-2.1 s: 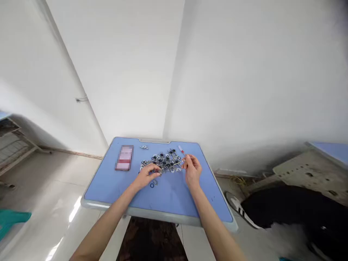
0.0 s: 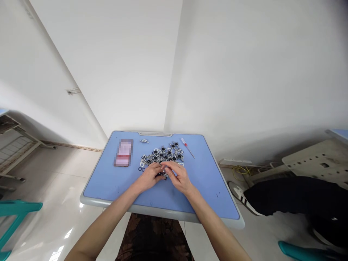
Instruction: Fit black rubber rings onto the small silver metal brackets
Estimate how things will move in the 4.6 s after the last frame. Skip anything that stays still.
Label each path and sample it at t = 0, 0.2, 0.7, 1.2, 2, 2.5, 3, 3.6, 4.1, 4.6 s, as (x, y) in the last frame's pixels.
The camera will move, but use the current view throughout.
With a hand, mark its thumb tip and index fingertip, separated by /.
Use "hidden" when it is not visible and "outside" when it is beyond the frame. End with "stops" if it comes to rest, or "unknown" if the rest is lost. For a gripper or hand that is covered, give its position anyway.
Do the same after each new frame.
right hand: (166, 168)/(160, 165) (166, 166)/(163, 167) (167, 167)/(160, 161) (163, 167)/(160, 169) (170, 164)/(169, 166) (170, 165)/(168, 166) (170, 167)/(166, 167) (169, 166)/(168, 168) (170, 164)/(169, 165) (168, 166)/(166, 168)

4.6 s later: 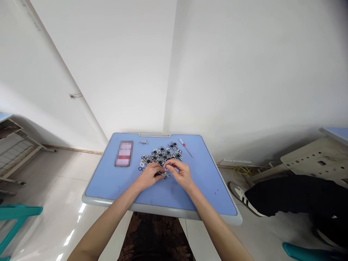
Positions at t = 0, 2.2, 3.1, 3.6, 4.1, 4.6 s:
silver metal bracket assembly: (164, 175) (138, 145) (144, 143) stops
left hand: (165, 176)/(166, 173) (139, 147)/(140, 146) (141, 145)/(141, 144) (140, 144)/(140, 139) (154, 186)/(160, 182) (150, 169)/(155, 169)

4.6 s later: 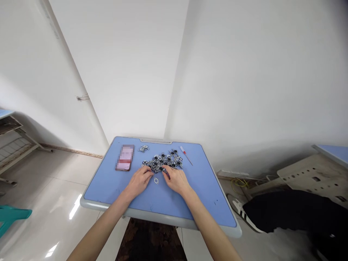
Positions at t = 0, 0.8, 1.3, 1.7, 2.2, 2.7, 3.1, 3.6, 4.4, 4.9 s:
silver bracket with black center: (162, 169) (165, 183) (160, 186) (158, 182) stops
left hand: (151, 175)/(156, 175) (146, 173)/(151, 171) (154, 188)/(159, 185) (152, 185)/(157, 179) (150, 184)/(155, 180) (150, 184)/(156, 181) (150, 184)/(155, 181) (156, 186)/(158, 178) (156, 183)/(158, 181) (149, 182)/(153, 178)
right hand: (164, 171)/(162, 166) (170, 185)/(169, 182) (163, 191)/(164, 189) (162, 183)/(163, 183) (162, 171)/(159, 169) (170, 166)/(166, 166) (159, 172)/(155, 170) (167, 171)/(164, 166) (161, 181)/(159, 179) (162, 171)/(160, 170)

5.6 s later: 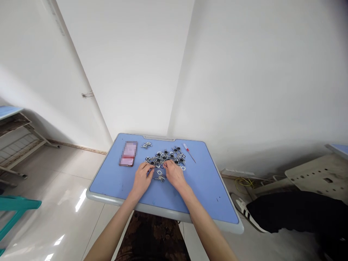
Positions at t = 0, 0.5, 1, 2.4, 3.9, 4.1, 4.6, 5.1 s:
left hand: (152, 170)/(156, 168) (158, 170)/(158, 173) (160, 180)/(162, 175) (158, 178)/(162, 175) (154, 175)/(161, 174) (153, 179)/(160, 177) stops
right hand: (166, 165)/(163, 166) (163, 169)/(161, 171) (171, 179)/(169, 183) (167, 178)/(164, 178) (170, 178)/(163, 175) (173, 180)/(163, 177) stops

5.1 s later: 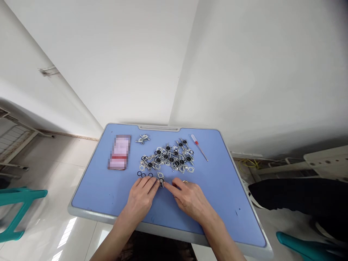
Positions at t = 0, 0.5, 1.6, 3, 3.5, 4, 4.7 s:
left hand: (153, 187)/(161, 182) (155, 181)/(160, 177) (158, 180)/(159, 179) (158, 180)/(158, 179) (159, 181)/(159, 179) (158, 181)/(159, 179) (145, 169)/(146, 168)
right hand: (176, 188)/(164, 184) (168, 177)/(166, 180) (165, 179)/(166, 183) (165, 180)/(165, 184) (166, 180)/(166, 184) (166, 179)/(166, 183) (168, 173)/(166, 170)

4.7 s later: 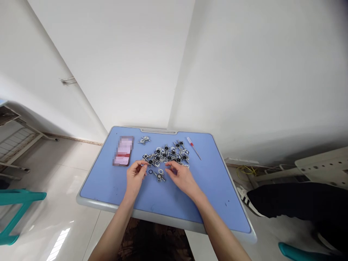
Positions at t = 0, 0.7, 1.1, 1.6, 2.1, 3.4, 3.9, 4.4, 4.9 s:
flat silver oval plate: hidden hidden hidden hidden (165, 167) (163, 168) (166, 159) stops
left hand: (147, 164)/(147, 164) (148, 165)/(149, 164) (150, 167)/(152, 165) (152, 161)/(156, 160) (160, 149)/(164, 150) (159, 153)/(163, 151) (165, 160)/(167, 163) (167, 155)/(166, 157) (167, 156)/(164, 157)
right hand: (167, 169)/(165, 167) (164, 170)/(162, 168) (165, 170)/(163, 168) (161, 169)/(159, 167) (169, 168)/(167, 165) (164, 168)/(164, 167) (168, 161)/(167, 163) (166, 157)/(166, 159) (168, 156)/(168, 157)

